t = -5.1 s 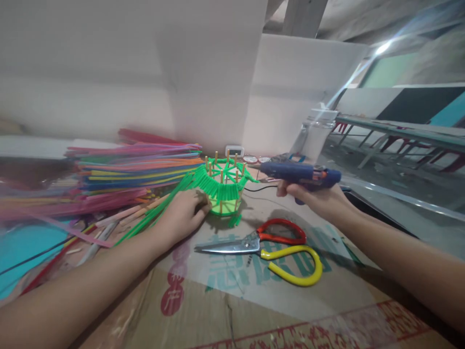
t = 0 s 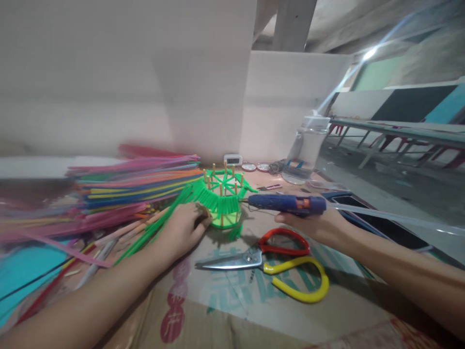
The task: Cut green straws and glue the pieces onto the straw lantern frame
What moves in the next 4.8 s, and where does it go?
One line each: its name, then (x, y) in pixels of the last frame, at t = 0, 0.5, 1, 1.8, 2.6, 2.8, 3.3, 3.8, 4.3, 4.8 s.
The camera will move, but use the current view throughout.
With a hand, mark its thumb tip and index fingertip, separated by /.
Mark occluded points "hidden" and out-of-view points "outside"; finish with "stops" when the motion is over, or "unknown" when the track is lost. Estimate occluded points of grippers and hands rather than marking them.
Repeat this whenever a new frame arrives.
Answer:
blue hot glue gun: (286, 205) (295, 207) (269, 185) (252, 170) stops
short green straw piece: (238, 232) (238, 232) (238, 232) (238, 232) (238, 229) (246, 229) (256, 203) (248, 193) (243, 198) (240, 200)
right hand: (272, 214)/(272, 210) (279, 216)/(282, 215) unknown

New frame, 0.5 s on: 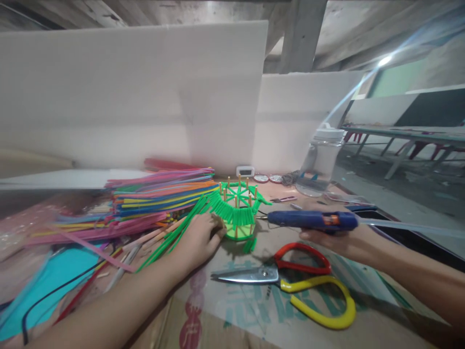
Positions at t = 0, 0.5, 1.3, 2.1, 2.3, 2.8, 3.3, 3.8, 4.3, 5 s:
blue hot glue gun: (311, 222) (283, 198) (265, 183) stops
short green straw piece: (252, 245) (252, 245) (252, 245) (252, 243) (261, 243) (270, 216) (262, 206) (257, 211) (254, 213) hidden

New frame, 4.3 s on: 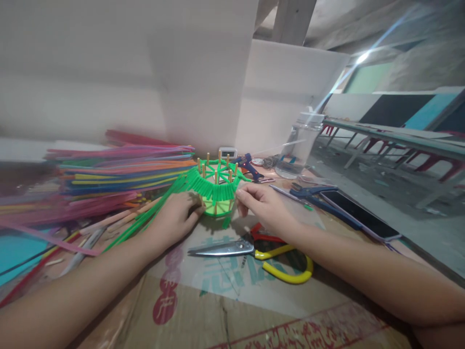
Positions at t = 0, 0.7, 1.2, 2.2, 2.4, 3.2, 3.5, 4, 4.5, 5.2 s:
left hand: (204, 208)/(201, 213) (204, 208)/(201, 212) (204, 207)/(200, 213) (201, 205)/(197, 210) (203, 206)/(198, 212) (196, 201)/(194, 207) (198, 204)/(197, 206) (209, 211)/(207, 212) (193, 205)/(196, 203) (202, 207)/(203, 209)
right hand: (235, 191)/(243, 210) (240, 187)/(248, 207) (237, 197)/(232, 185) (253, 188)/(254, 190) (245, 204)/(242, 197) (236, 212)/(232, 213) (238, 212)/(239, 217) (237, 209)/(233, 214) (236, 207)/(234, 211) (264, 176)/(263, 174)

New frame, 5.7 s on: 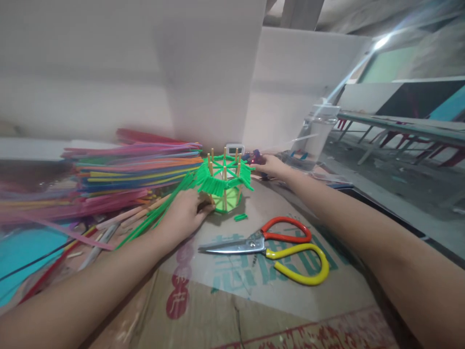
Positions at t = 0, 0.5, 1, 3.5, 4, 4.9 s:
blue hot glue gun: (255, 158) (267, 146) (295, 187) hidden (282, 189) (284, 196)
right hand: (250, 167)/(252, 163) (262, 156)/(258, 152) (275, 203)/(277, 204) unknown

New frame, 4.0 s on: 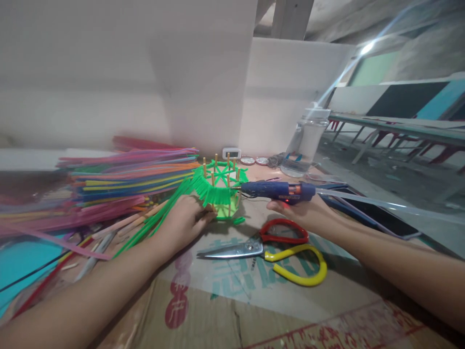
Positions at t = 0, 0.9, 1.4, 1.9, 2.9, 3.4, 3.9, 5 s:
blue hot glue gun: (277, 191) (279, 198) (277, 194) (280, 197) (253, 160) (253, 163) stops
short green straw piece: (239, 221) (239, 221) (239, 221) (239, 221) (239, 221) (239, 221) (240, 223) (242, 192)
right hand: (262, 203)/(255, 190) (265, 209)/(264, 203) (262, 203)/(256, 191) (264, 207)/(261, 201) (249, 167)/(252, 167) (265, 168)/(267, 171) (244, 223)/(242, 229) (241, 191)/(244, 207)

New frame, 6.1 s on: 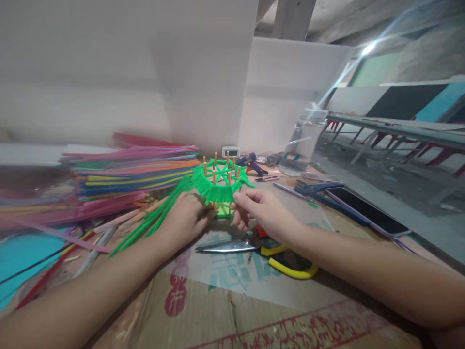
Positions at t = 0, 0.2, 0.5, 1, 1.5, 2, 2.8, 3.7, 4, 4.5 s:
bunch of long green straws: (156, 215) (156, 215) (156, 215) (156, 215) (156, 215) (156, 215) (156, 215) (137, 243) (141, 236) (141, 225)
left hand: (216, 211)/(211, 215) (216, 212)/(211, 215) (216, 212)/(211, 214) (216, 211)/(212, 214) (215, 211)/(210, 215) (216, 211)/(211, 213) (219, 211)/(215, 214) (176, 217)/(163, 219) (171, 213)/(164, 214) (156, 192)/(154, 197)
right hand: (231, 194)/(234, 211) (243, 196)/(247, 206) (237, 203)/(230, 187) (237, 200)/(230, 187) (241, 203)/(237, 197) (242, 205)/(236, 200) (240, 221)/(246, 221) (251, 202)/(261, 215) (248, 210)/(259, 219) (247, 211)/(257, 219)

